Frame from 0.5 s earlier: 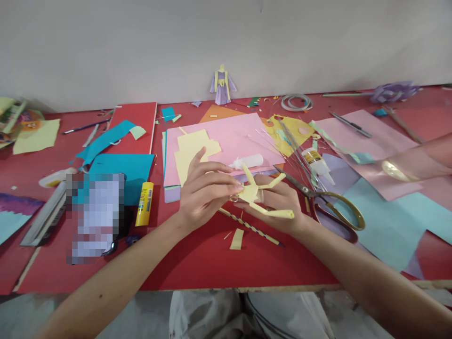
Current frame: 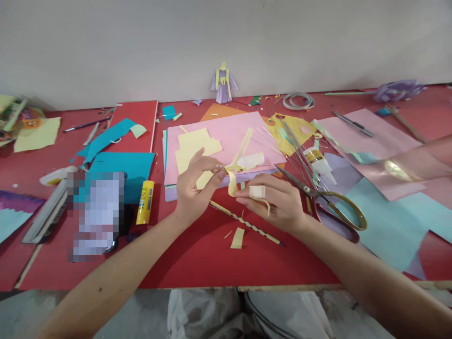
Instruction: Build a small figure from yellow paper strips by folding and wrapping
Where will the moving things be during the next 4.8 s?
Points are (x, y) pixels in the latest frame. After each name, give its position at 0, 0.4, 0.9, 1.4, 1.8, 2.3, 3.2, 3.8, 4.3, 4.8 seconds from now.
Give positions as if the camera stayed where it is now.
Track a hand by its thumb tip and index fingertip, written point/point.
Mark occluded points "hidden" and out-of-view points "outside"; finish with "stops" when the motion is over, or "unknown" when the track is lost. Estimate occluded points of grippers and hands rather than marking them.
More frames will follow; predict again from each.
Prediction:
yellow paper strip figure: (233, 169) (233, 167) (242, 181) (228, 162) (227, 162) (226, 161) (227, 163) (234, 168) (239, 173) (243, 180)
left hand: (224, 172)/(225, 170) (226, 172)/(227, 169) (236, 185)/(238, 183) (224, 166)/(220, 167) (221, 166)/(220, 167) (220, 165)/(220, 167) (225, 168)/(224, 158) (229, 175)/(230, 163) (234, 178)/(236, 171) (236, 183)/(241, 177)
right hand: (240, 199)/(237, 198) (240, 197)/(236, 194) (240, 196)/(240, 195) (252, 184)/(250, 187) (255, 182)/(252, 182) (254, 180)/(251, 180) (240, 192)/(239, 191) (236, 198)/(230, 196) (236, 200)/(233, 198) (235, 202)/(240, 205)

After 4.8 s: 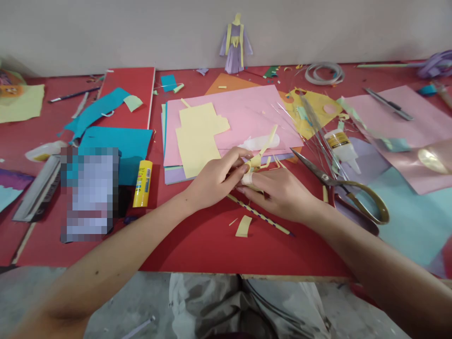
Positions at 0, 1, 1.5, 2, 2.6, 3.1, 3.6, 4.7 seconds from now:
yellow paper strip figure: (254, 163) (254, 162) (255, 162) (252, 152) (242, 143) (245, 147) (246, 150) (249, 154)
left hand: (247, 166)/(252, 160) (248, 166)/(250, 167) (247, 166)/(250, 168) (246, 157)/(249, 165) (239, 149)/(238, 160) (239, 154)/(241, 160) (240, 159)/(241, 161) (242, 161)/(243, 165)
right hand: (244, 188)/(248, 192) (243, 188)/(246, 191) (243, 188)/(246, 192) (258, 175)/(257, 181) (253, 169)/(254, 177) (249, 174)/(251, 165) (244, 178)/(247, 164) (256, 163)/(254, 160)

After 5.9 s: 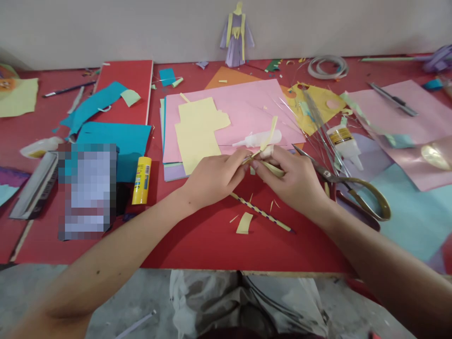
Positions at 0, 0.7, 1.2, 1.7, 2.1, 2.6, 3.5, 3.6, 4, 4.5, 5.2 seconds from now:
right hand: (255, 164)/(259, 168) (252, 168)/(255, 168) (251, 169)/(254, 169) (250, 171)/(253, 170) (249, 174)/(252, 169) stops

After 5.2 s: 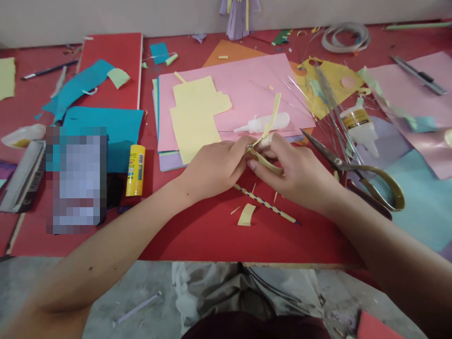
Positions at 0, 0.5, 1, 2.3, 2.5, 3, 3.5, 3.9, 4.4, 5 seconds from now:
yellow paper strip figure: (255, 146) (255, 146) (255, 146) (254, 151) (257, 150) (253, 148) (254, 141) (254, 136) (247, 132) (253, 127)
left hand: (244, 159)/(252, 147) (244, 159)/(251, 147) (245, 159)/(251, 148) (241, 161)/(249, 154) (242, 163)/(254, 153) (243, 161)/(254, 162) (258, 146)/(244, 170) (257, 143)/(241, 170) (253, 137)/(234, 169) (257, 136)/(255, 151)
right hand: (252, 165)/(257, 159) (252, 164)/(258, 159) (251, 165)/(257, 161) (253, 163)/(253, 161) (254, 163)/(256, 166) (255, 162)/(256, 162) (260, 158)/(264, 163) (261, 156)/(270, 161) (261, 148)/(269, 160) (266, 139)/(266, 152)

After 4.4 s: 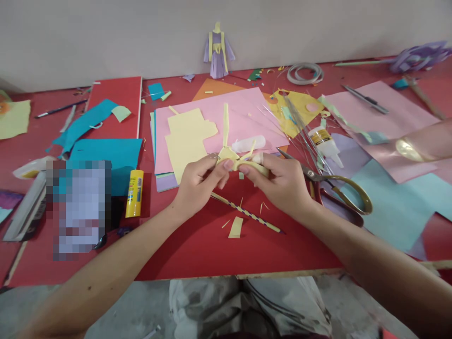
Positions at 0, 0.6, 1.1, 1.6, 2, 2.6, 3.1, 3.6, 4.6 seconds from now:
yellow paper strip figure: (228, 156) (232, 152) (235, 150) (236, 150) (238, 158) (237, 157) (237, 159) (240, 157) (231, 156)
left hand: (231, 162)/(219, 188) (234, 160)/(235, 172) (230, 155)/(229, 165) (229, 154)/(228, 164) (233, 157)/(234, 164) (232, 158)/(233, 156) (231, 157)/(233, 158) (239, 168)/(249, 147) (224, 153)/(227, 170)
right hand: (240, 169)/(250, 177) (244, 162)/(246, 171) (247, 157)/(255, 172) (247, 158)/(255, 170) (243, 170)/(246, 176) (242, 171)/(247, 175) (243, 174)/(246, 180) (240, 169)/(242, 171) (241, 168)/(241, 173)

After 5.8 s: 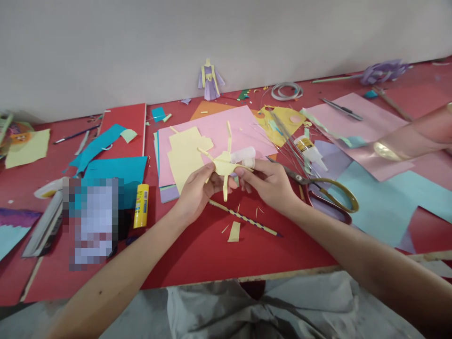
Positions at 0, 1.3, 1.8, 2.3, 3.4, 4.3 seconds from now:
yellow paper strip figure: (225, 165) (234, 180) (233, 178) (233, 177) (238, 175) (238, 174)
left hand: (214, 163)/(230, 175) (226, 178)/(225, 201) (227, 177)/(227, 198) (227, 177)/(229, 198) (231, 178)/(233, 196) (233, 180)/(234, 196)

